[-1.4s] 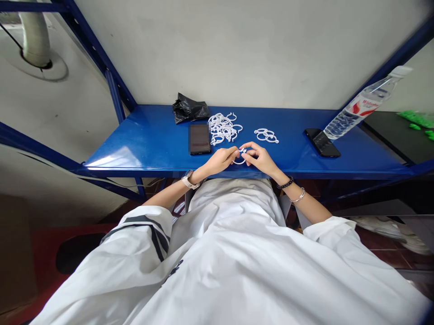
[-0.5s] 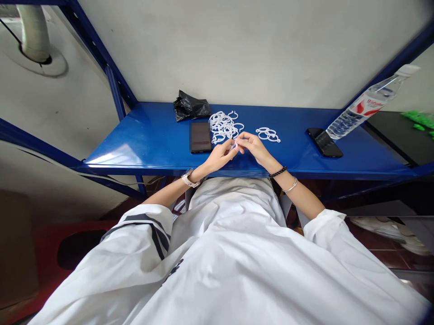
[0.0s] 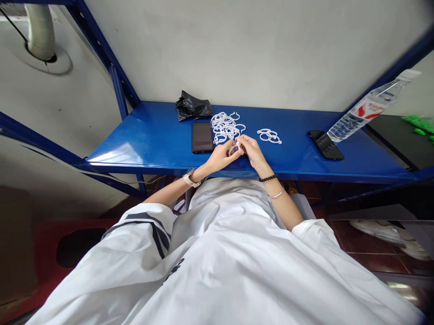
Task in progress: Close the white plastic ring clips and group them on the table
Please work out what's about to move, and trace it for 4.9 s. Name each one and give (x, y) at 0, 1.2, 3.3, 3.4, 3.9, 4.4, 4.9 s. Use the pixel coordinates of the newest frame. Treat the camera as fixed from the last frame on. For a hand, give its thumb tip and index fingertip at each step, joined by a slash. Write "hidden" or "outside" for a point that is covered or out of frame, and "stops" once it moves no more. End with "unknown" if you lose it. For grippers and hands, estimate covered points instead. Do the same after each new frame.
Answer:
white plastic ring clip: (235, 148) (235, 150) (235, 152) (235, 151) (237, 151) (238, 156) (240, 156)
right hand: (234, 134)/(240, 144) (246, 146)/(244, 146) unknown

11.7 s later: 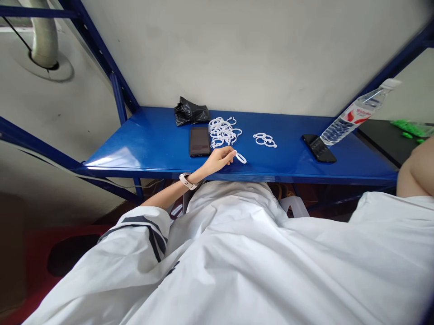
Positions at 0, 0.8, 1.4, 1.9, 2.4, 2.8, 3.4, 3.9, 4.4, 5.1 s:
white plastic ring clip: (240, 158) (240, 159) (244, 162) (246, 163) (250, 165) (245, 159) (245, 158) (235, 159) stops
left hand: (240, 152)/(234, 159) (240, 153)/(234, 159) (243, 158)/(237, 162) (237, 161)/(237, 162) (244, 172)/(245, 169) (244, 161)/(240, 164) (243, 158)/(237, 161) (242, 164)/(239, 158) (244, 164)/(243, 151) (245, 165)/(242, 154)

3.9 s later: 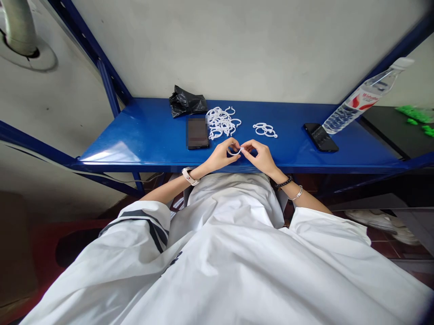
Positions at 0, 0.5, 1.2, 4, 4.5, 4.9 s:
right hand: (241, 149)/(241, 150) (242, 148)/(243, 148) (243, 150)/(245, 154) (240, 133)/(233, 129) (234, 133)/(232, 135) (236, 131)/(236, 132)

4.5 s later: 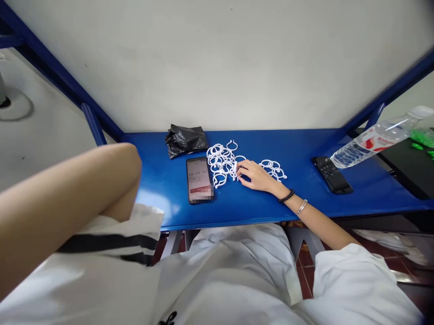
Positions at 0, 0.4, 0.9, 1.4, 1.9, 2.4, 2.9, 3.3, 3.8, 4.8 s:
white plastic ring clip: (235, 172) (237, 174) (240, 168) (242, 168) (248, 171) (251, 179) (249, 194) (246, 207) (243, 212) (242, 212)
right hand: (239, 177)/(237, 179) (242, 177)/(242, 178) (246, 167)/(244, 169) (245, 163)/(242, 164) (247, 167)/(248, 166) (255, 174)/(249, 176) (251, 194)/(248, 190) (250, 209)/(250, 203) (248, 213)/(249, 208) (247, 209)/(251, 205)

